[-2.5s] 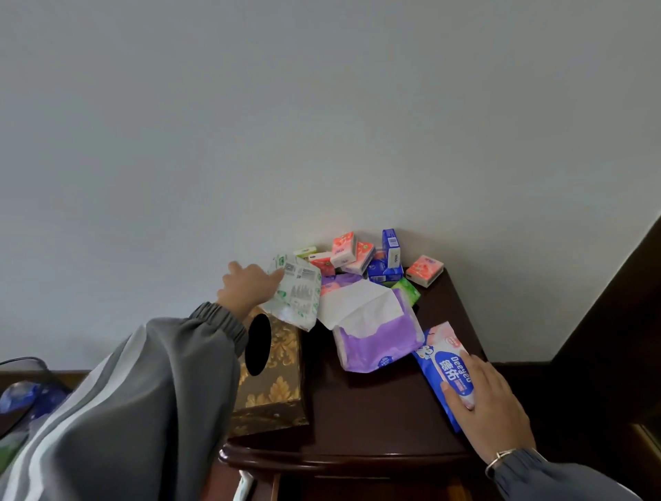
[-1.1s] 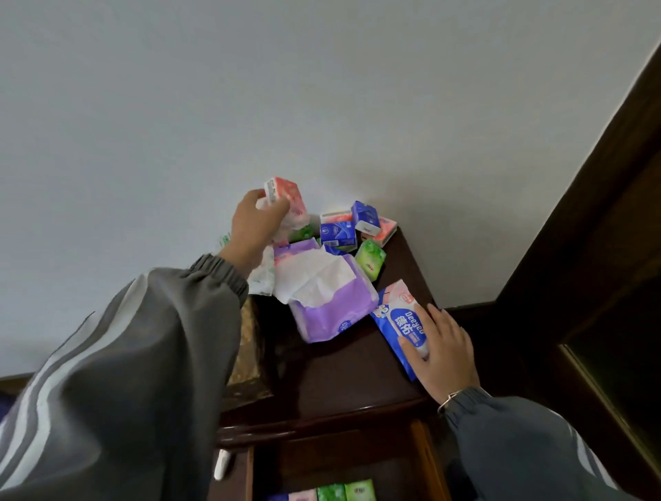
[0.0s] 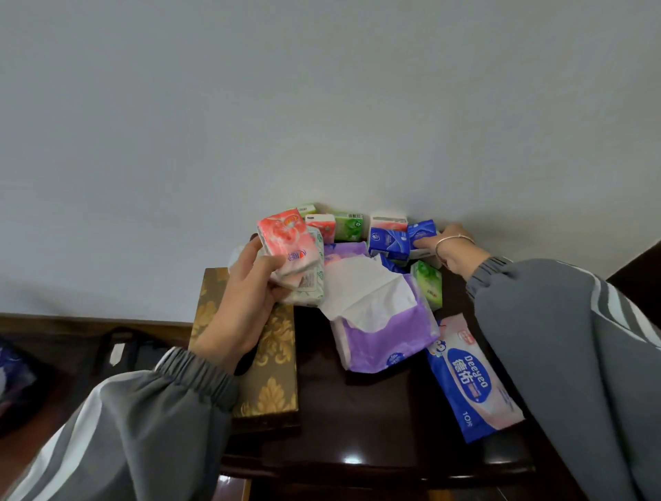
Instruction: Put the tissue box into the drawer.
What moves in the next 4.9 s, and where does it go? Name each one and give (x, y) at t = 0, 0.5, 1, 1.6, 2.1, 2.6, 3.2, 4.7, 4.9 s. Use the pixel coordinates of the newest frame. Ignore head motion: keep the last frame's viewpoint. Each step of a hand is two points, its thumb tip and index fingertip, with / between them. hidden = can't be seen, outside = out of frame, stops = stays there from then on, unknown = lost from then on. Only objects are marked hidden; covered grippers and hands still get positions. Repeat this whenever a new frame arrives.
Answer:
pair of pink pocket tissue packs: (288, 244) (288, 244) (288, 242) (266, 216) outside outside outside outside outside
pair of blue pocket tissue packs: (403, 239) (390, 249) (391, 249) (534, 231) outside outside outside hidden outside
left hand: (282, 260)/(292, 237) (282, 259)/(289, 237) (281, 258)/(289, 234) (265, 239)/(274, 221) outside outside outside outside outside
right hand: (413, 243)/(427, 243) (397, 248)/(395, 233) (395, 258)/(396, 235) (501, 232)/(506, 207) outside outside outside outside outside

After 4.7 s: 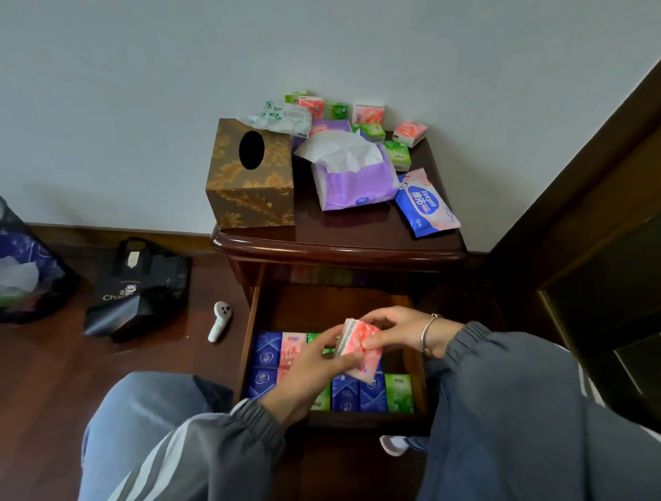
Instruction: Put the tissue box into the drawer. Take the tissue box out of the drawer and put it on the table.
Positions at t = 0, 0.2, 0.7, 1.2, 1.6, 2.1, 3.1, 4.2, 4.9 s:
pair of pink pocket tissue packs: (359, 349) (389, 335) (395, 350) (392, 357) stops
brown and gold tissue box: (251, 172) (251, 172) (251, 172) (251, 172) (251, 172) (255, 176) (255, 219) (309, 360) (319, 357)
open purple tissue pack with tissue sticking out: (353, 174) (353, 174) (353, 174) (353, 174) (353, 174) (353, 174) (350, 174) (438, 277) (430, 297)
left hand: (366, 358)/(358, 326) (338, 352)/(318, 323) (265, 350)/(257, 341) (267, 353)/(257, 337) (225, 301)/(208, 282) (266, 212)/(256, 160) (236, 261)/(253, 210) (356, 395)/(326, 357) (304, 385)/(321, 353)
right hand: (358, 347)/(352, 329) (387, 335)/(387, 321) (395, 347)/(397, 338) (396, 366)/(387, 331) (375, 323)/(367, 303) (378, 269)/(387, 232) (347, 210)/(345, 172) (473, 311)/(474, 299) (452, 328)/(455, 313)

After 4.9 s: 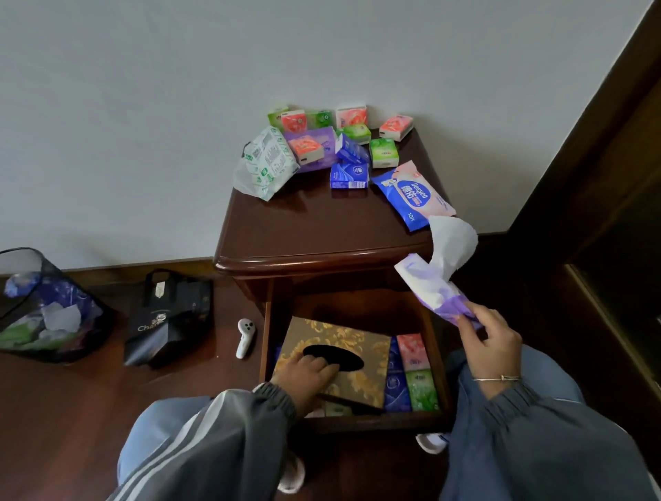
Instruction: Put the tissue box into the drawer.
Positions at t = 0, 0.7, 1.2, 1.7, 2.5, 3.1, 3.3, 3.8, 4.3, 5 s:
brown and gold tissue box: (335, 364) (321, 322) (319, 314) stops
open purple tissue pack with tissue sticking out: (436, 290) (428, 295) (424, 297) (420, 298) (404, 315) (393, 309) (394, 318) stops
left hand: (321, 393)/(336, 359) (312, 341)/(320, 309) (296, 319)/(315, 289) (300, 334)/(317, 305) (275, 358)/(268, 325) (275, 383)/(259, 345) (277, 385)/(259, 346) (280, 386)/(259, 347) (281, 385)/(259, 346) (293, 372)/(281, 338)
right hand: (460, 319)/(461, 304) (457, 319)/(455, 308) (450, 322)/(448, 309) (448, 323)/(446, 309) (423, 340)/(415, 330) (401, 357)/(393, 336) (388, 346)/(383, 331) (389, 341)/(399, 343) (416, 336)/(417, 331) (395, 342)/(390, 335)

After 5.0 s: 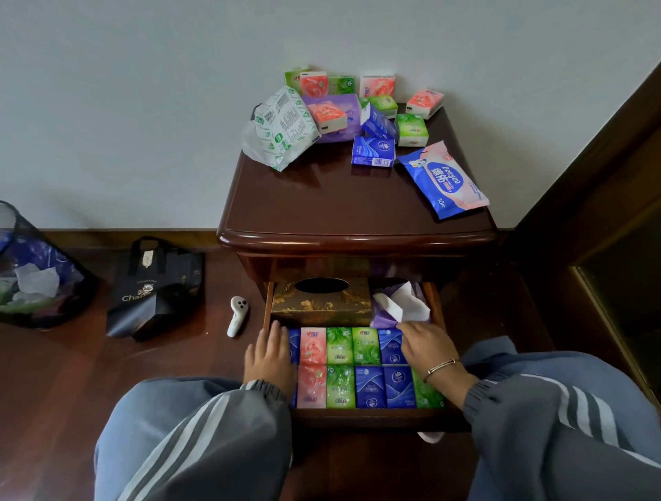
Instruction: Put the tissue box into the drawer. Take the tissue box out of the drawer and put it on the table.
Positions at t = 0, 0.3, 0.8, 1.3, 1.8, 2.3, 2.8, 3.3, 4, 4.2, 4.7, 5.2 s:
wooden drawer: hidden hidden hidden hidden hidden (358, 259) (358, 264) (361, 289) (359, 319) (358, 321) (367, 320) (367, 320)
left hand: (294, 358)/(283, 321) (322, 369)/(318, 341) (318, 337)/(313, 304) (316, 341)/(312, 308) (295, 354)/(289, 319) (256, 288)/(233, 253) (227, 294)/(239, 264) (317, 334)/(313, 290) (324, 376)/(284, 406) (316, 368)/(289, 398) (293, 221)/(278, 183) (300, 156)/(291, 117)
right hand: (404, 334)/(399, 326) (393, 363)/(392, 334) (394, 369)/(391, 336) (398, 325)/(400, 312) (380, 338)/(384, 312) (449, 268)/(469, 253) (491, 292)/(479, 267) (422, 346)/(436, 300) (445, 385)/(447, 406) (446, 381)/(449, 402) (430, 195)/(453, 162) (420, 192)/(437, 165)

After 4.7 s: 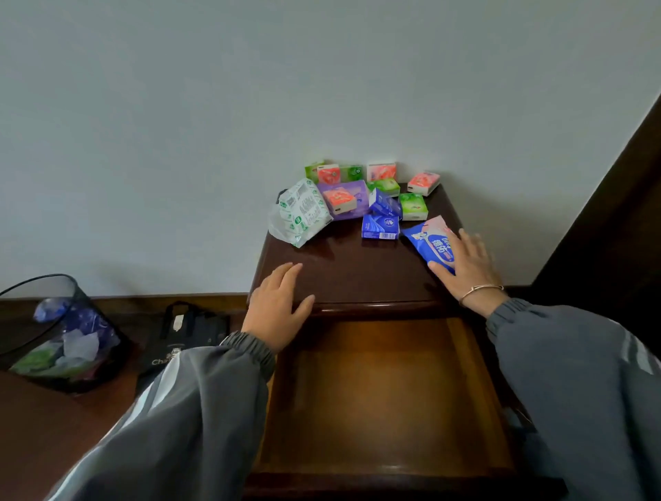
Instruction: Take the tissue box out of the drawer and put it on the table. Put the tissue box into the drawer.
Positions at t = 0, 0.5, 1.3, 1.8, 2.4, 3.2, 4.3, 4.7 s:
white and green soft tissue pack: (301, 212) (302, 205) (301, 257) stops
pair of blue pocket tissue packs: (382, 218) (382, 218) (382, 218) (392, 224) (378, 250) (377, 233) (293, 233) (291, 231)
pink pocket tissue pack: (328, 175) (328, 175) (328, 175) (328, 175) (328, 175) (328, 175) (324, 173) (329, 154)
left hand: (312, 292)/(299, 260) (318, 233)/(310, 203) (378, 243)/(376, 195) (398, 246)/(397, 201) (387, 274)/(375, 241) (383, 245)/(365, 211) (303, 237)/(282, 221) (301, 235)/(280, 219)
right hand: (432, 264)/(449, 235) (423, 260)/(437, 236) (424, 262)/(437, 240) (425, 263)/(436, 242) (426, 262)/(440, 241) (426, 263)/(439, 244) (326, 175)/(322, 162) (332, 148)/(336, 139)

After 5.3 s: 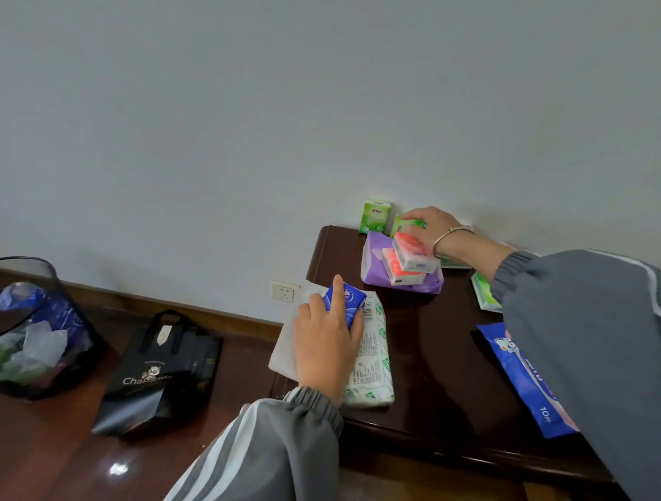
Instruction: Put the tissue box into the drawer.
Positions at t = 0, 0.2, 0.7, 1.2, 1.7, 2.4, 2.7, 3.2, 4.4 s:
pair of blue pocket tissue packs: (345, 302) (345, 300) (349, 295) outside outside outside outside outside hidden
pink pocket tissue pack: (413, 251) (404, 245) (457, 250) outside outside outside outside outside hidden
pink pocket tissue pack: (402, 269) (400, 269) (433, 255) outside outside outside hidden hidden hidden
left hand: (357, 310)/(331, 278) (356, 308)/(331, 277) (361, 300)/(331, 258) outside outside outside/(319, 490) outside outside (375, 223)/(373, 197)
right hand: (404, 228)/(402, 218) (381, 256)/(413, 230) (433, 262)/(466, 234) outside outside outside outside outside (472, 334)/(493, 299)

